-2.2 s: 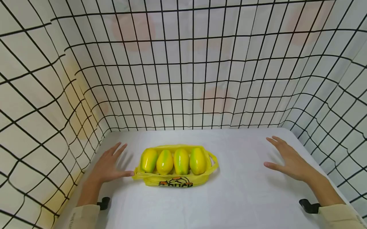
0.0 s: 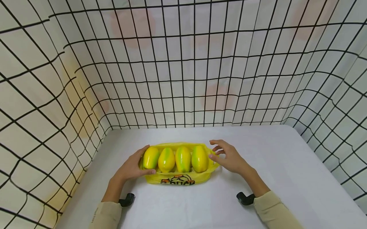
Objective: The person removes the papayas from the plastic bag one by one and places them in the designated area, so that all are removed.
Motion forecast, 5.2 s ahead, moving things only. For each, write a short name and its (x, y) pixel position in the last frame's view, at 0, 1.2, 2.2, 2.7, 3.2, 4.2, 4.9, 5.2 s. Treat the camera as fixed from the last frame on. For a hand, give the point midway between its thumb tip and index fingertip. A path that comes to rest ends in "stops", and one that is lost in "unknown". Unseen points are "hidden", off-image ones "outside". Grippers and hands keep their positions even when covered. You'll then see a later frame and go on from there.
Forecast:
yellow-green papaya: (200, 159) (200, 158) (202, 156) (209, 153) (217, 150) (228, 154) (228, 157) (228, 157)
right hand: (211, 149) (201, 155) (204, 153) (210, 150) (218, 148) (229, 150) (228, 153) (228, 154)

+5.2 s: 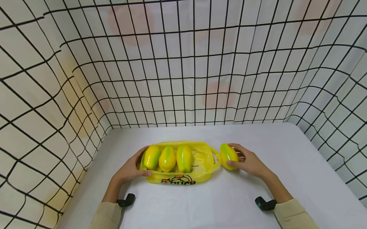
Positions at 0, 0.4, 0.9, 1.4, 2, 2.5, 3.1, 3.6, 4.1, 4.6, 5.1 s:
right hand: (229, 153) (230, 153) (232, 151) (237, 147) (239, 142) (234, 139) (226, 139) (218, 140) (210, 143) (202, 146) (194, 150)

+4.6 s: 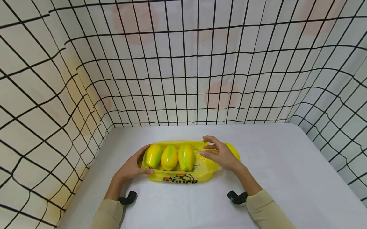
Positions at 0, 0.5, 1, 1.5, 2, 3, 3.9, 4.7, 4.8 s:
yellow-green papaya: (186, 158) (186, 158) (186, 158) (186, 158) (189, 156) (199, 152) (213, 149) (229, 148) (230, 148)
right hand: (204, 145) (196, 149) (190, 151) (188, 153) (191, 151) (201, 146) (215, 144) (231, 143) (233, 143)

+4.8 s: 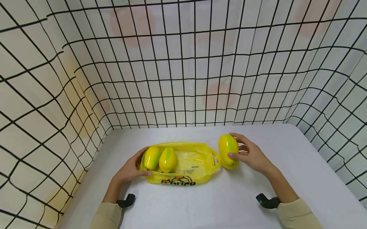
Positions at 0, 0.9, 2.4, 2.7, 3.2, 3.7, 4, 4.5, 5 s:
yellow-green papaya: (228, 149) (245, 149) (245, 156) stops
right hand: (231, 144) (247, 142) (246, 149) (247, 148) (250, 144) (251, 140) (247, 138) (232, 139) (215, 141)

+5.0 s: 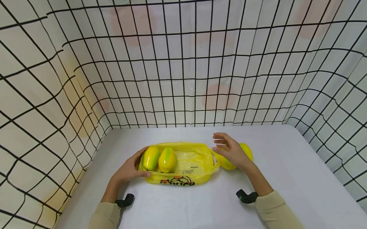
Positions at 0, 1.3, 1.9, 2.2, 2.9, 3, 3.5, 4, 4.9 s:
yellow-green papaya: (167, 160) (167, 160) (167, 160) (167, 160) (168, 160) (168, 160) (172, 159) (179, 157) (196, 152)
right hand: (215, 141) (184, 150) (175, 153) (172, 152) (169, 155) (169, 155) (173, 153) (180, 150) (198, 146)

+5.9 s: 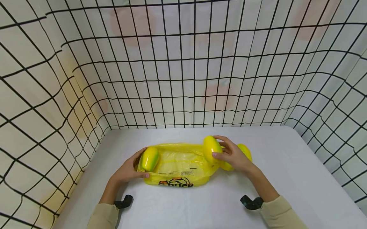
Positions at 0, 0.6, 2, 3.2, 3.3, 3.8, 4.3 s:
yellow-green papaya: (213, 150) (224, 148) (256, 149) (261, 158) stops
right hand: (215, 145) (226, 142) (259, 142) (263, 151) stops

